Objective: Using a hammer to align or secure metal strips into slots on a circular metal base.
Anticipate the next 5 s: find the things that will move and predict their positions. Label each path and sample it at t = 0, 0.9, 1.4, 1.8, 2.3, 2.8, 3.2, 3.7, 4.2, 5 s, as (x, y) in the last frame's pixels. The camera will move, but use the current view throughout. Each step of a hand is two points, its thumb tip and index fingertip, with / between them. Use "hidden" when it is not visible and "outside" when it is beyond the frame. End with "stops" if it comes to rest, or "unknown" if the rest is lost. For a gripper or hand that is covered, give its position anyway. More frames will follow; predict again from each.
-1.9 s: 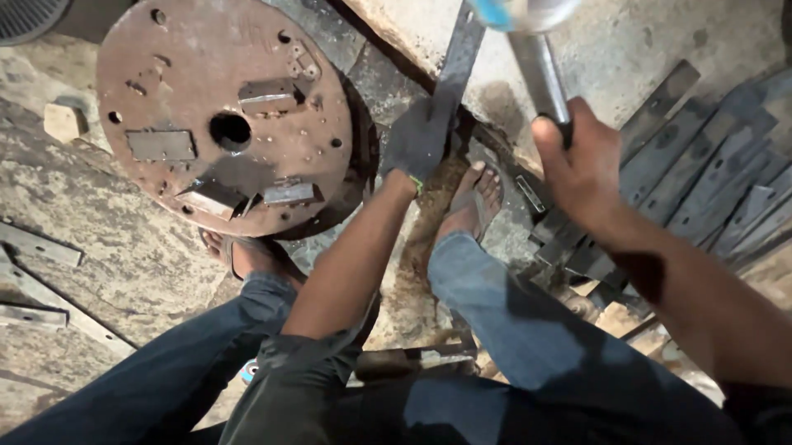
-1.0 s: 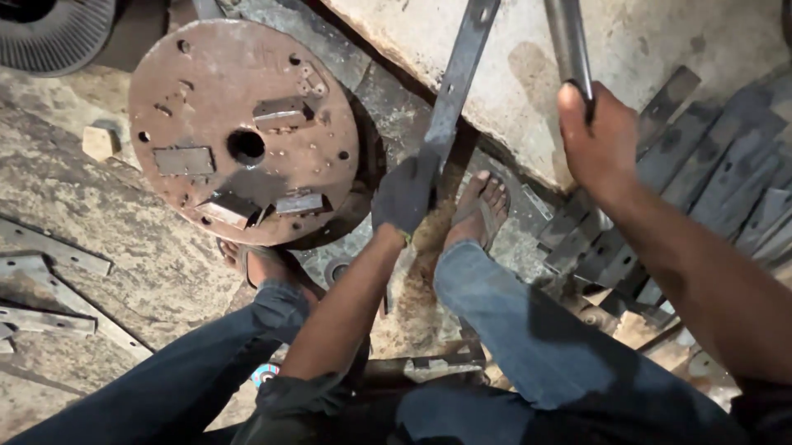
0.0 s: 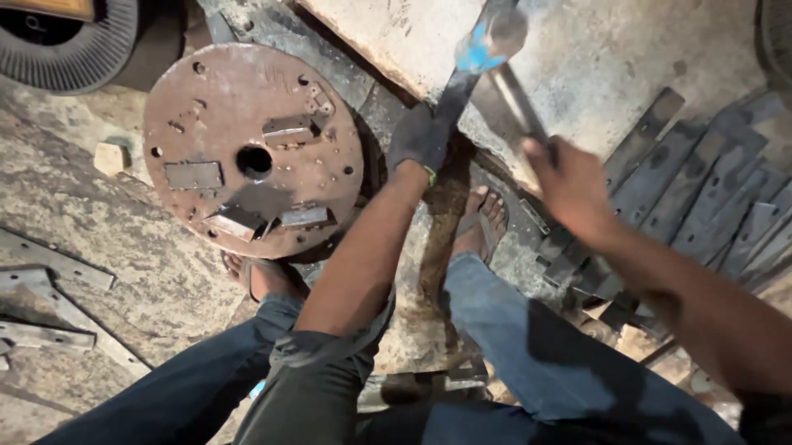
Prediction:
blue-headed hammer with steel handle: (514, 93) (525, 73) (539, 51) (569, 82) (557, 108) stops
flat grey steel strip with holes: (458, 89) (461, 99) (450, 90) (454, 148) (486, 185) (518, 288) (609, 424) (482, 361) (470, 382) (465, 401)
rusty brown straight bar: (386, 319) (386, 319) (386, 319) (386, 319) (386, 319) (366, 310) (388, 387) outside outside outside
left hand: (460, 87)/(444, 103) (433, 163)/(421, 181) (421, 178)/(417, 206) (443, 232)/(450, 244) (470, 276)/(459, 261) (373, 220)/(361, 216) (424, 247)/(416, 212) outside/(396, 421) outside/(358, 413) outside/(384, 416)
right hand: (528, 143)/(548, 161) (538, 118)/(555, 140) (534, 92)/(551, 115) (559, 105)/(586, 97) (468, 175)/(483, 178) (509, 340)/(502, 283) outside/(565, 379) (474, 408)/(474, 348) (463, 431)/(464, 360) (464, 443)/(460, 365)

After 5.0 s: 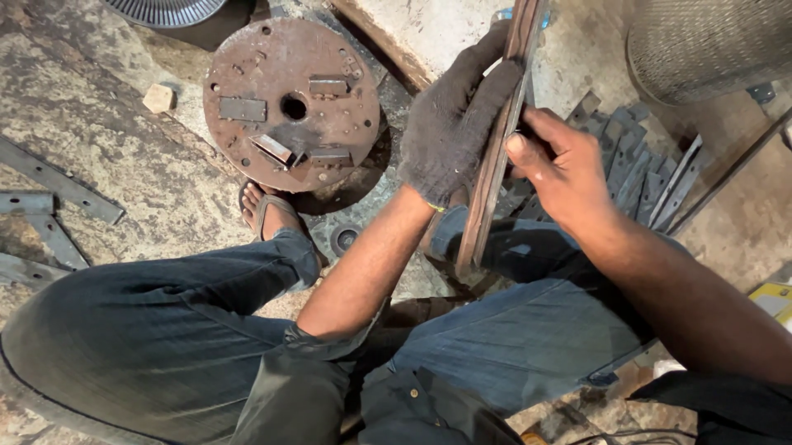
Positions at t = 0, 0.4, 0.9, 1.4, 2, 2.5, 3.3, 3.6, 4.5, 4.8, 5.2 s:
flat grey steel strip with holes: (510, 124) (507, 139) (515, 132) (559, 126) (526, 109) (526, 116) (518, 136) (518, 136) (512, 133) (523, 134) (484, 121)
rusty brown straight bar: (494, 130) (493, 145) (495, 149) (490, 138) (507, 121) (507, 132) (500, 154) (499, 152) (494, 149) (447, 129) (418, 140)
left hand: (509, 77)/(503, 27) (508, 79)/(504, 38) (511, 77)/(507, 46) (490, 80)/(479, 46) (513, 81)/(502, 38) (513, 84)/(509, 40) (510, 91)/(505, 46) (509, 92)/(505, 46) (511, 79)/(500, 54) (458, 121)/(445, 106) (412, 177)/(399, 178)
right hand: (511, 141)/(504, 117) (511, 140)/(507, 117) (515, 136)/(504, 125) (535, 116)/(556, 76) (517, 128)/(505, 107) (518, 142)/(501, 113) (519, 141)/(501, 123) (520, 144)/(499, 125) (512, 134)/(495, 116) (509, 119)/(522, 99) (468, 122)/(494, 113)

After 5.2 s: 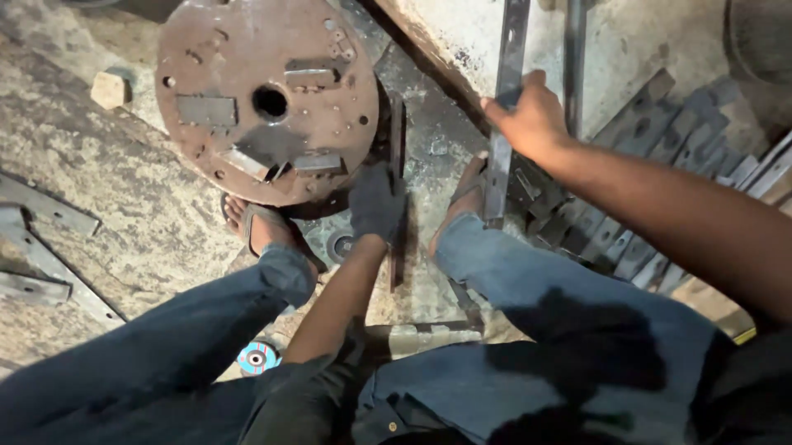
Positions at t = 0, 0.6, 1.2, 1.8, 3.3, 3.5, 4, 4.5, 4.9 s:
blue-headed hammer with steel handle: (575, 49) (576, 70) (582, 48) (534, 55) (596, 41) (599, 38) (549, 30) (527, 56) (538, 38)
flat grey steel strip with holes: (506, 99) (480, 61) (475, 44) (477, 64) (487, 33) (481, 37) (477, 42) (463, 59) (474, 47)
rusty brown straight bar: (397, 192) (435, 73) stops
left hand: (409, 177)/(394, 175) (456, 121)/(441, 124) (465, 76)/(461, 112) (466, 91)/(456, 127) (468, 69)/(432, 98) (466, 68)/(428, 97) (466, 65)/(430, 90) (465, 66)/(427, 98) (468, 62)/(431, 96)
right hand: (484, 103)/(522, 85) (557, 68)/(592, 55) (560, 80)/(559, 98) (534, 78)/(541, 101) outside/(572, 35) (585, 1)/(578, 33) (540, 45)/(545, 81) (518, 78)/(531, 106) (531, 54)/(536, 93)

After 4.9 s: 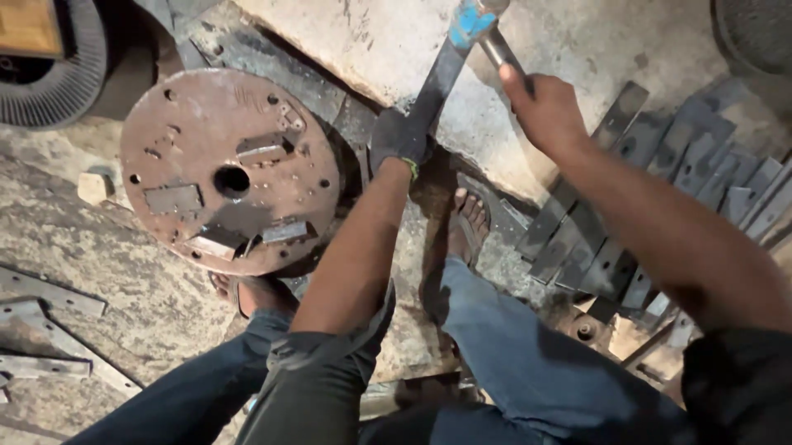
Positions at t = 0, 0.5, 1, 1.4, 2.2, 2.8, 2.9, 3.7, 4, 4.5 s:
blue-headed hammer with steel handle: (505, 59) (564, 84) (549, 53) (565, 69) (551, 60) (568, 70) stops
flat grey steel strip with holes: (444, 72) (450, 65) (454, 67) (459, 62) (455, 78) (438, 126) (441, 122) (520, 241) (476, 241) (391, 251)
rusty brown straight bar: (365, 171) (365, 171) (365, 171) (365, 171) (365, 171) (365, 171) (365, 171) (365, 171) (365, 171) (379, 213)
left hand: (438, 92)/(411, 129) (438, 100)/(408, 128) (440, 103)/(411, 130) (445, 101)/(421, 138) (440, 129)/(429, 157) (415, 197)/(436, 211) (413, 198)/(437, 213) (441, 318)/(479, 318) (421, 263)/(446, 254) (391, 225)/(370, 209)
right hand: (506, 72)/(524, 106) (555, 6)/(547, 54) (525, 14)/(533, 57) outside/(544, 34) (541, 20)/(575, 16) (427, 54)/(454, 27) (442, 77)/(475, 62) (562, 224)/(471, 195) (507, 265)/(467, 233) (400, 308)/(404, 263)

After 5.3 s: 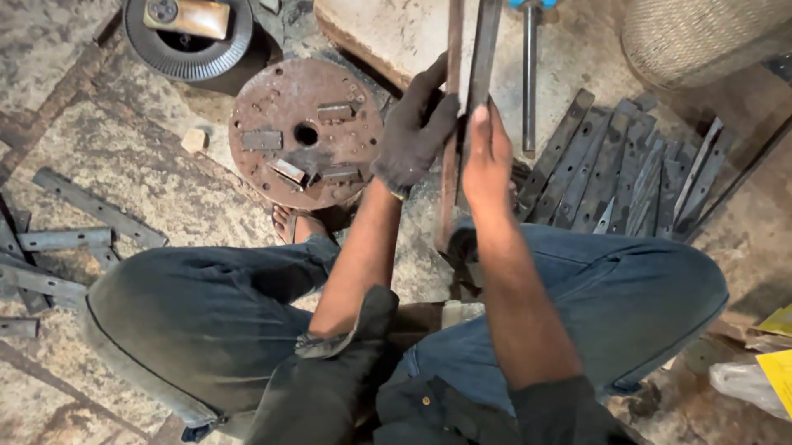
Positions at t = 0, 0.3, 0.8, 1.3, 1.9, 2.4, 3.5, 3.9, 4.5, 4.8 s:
flat grey steel strip with holes: (480, 80) (475, 87) (466, 102) (465, 113) (461, 95) (470, 99) stops
rusty brown straight bar: (450, 111) (456, 110) (447, 123) (445, 133) (431, 114) (430, 128) (439, 127) stops
left hand: (451, 101)/(442, 59) (462, 97)/(448, 49) (450, 91)/(445, 47) (448, 91)/(444, 52) (437, 84)/(431, 42) (437, 89)/(439, 56) (453, 93)/(452, 54) (450, 94)/(447, 58) (441, 91)/(438, 57) (446, 96)/(446, 58)
right hand: (484, 112)/(473, 93) (473, 113)/(470, 87) (467, 121)/(460, 97) (474, 119)/(469, 86) (458, 117)/(463, 87) (470, 110)/(474, 125) (471, 110)/(474, 123) (474, 111)/(476, 123) (476, 106)/(474, 101) (471, 108)/(473, 100)

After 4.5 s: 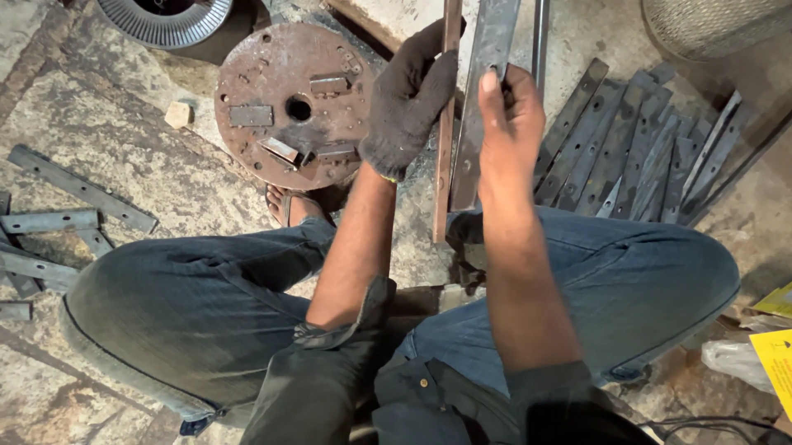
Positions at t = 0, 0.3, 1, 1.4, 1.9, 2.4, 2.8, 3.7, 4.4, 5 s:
blue-headed hammer with steel handle: (541, 43) (541, 43) (541, 43) (541, 43) (541, 43) (541, 43) (541, 43) (470, 84) (285, 104) (254, 121)
flat grey steel strip with holes: (488, 68) (481, 70) (485, 71) (467, 96) (411, 133) (345, 116) (333, 129) (344, 128) (328, 114) (325, 118)
rusty brown straight bar: (447, 105) (453, 103) (458, 104) (437, 132) (391, 174) (347, 189) stops
left hand: (448, 64)/(446, 23) (453, 69)/(454, 25) (456, 67)/(458, 25) (442, 94)/(443, 77) (402, 182)/(397, 180) (354, 165)/(359, 172) (350, 172)/(349, 182) (355, 177)/(348, 172) (341, 159)/(345, 169) (344, 172)/(345, 177)
right hand: (486, 80)/(483, 75) (480, 83)/(482, 74) (483, 82)/(485, 73) (467, 99)/(469, 99) (412, 138)/(420, 136) (342, 131)/(352, 123) (473, 95)/(494, 76) (481, 127)/(495, 132) (376, 162)/(392, 165) (363, 194)/(375, 195)

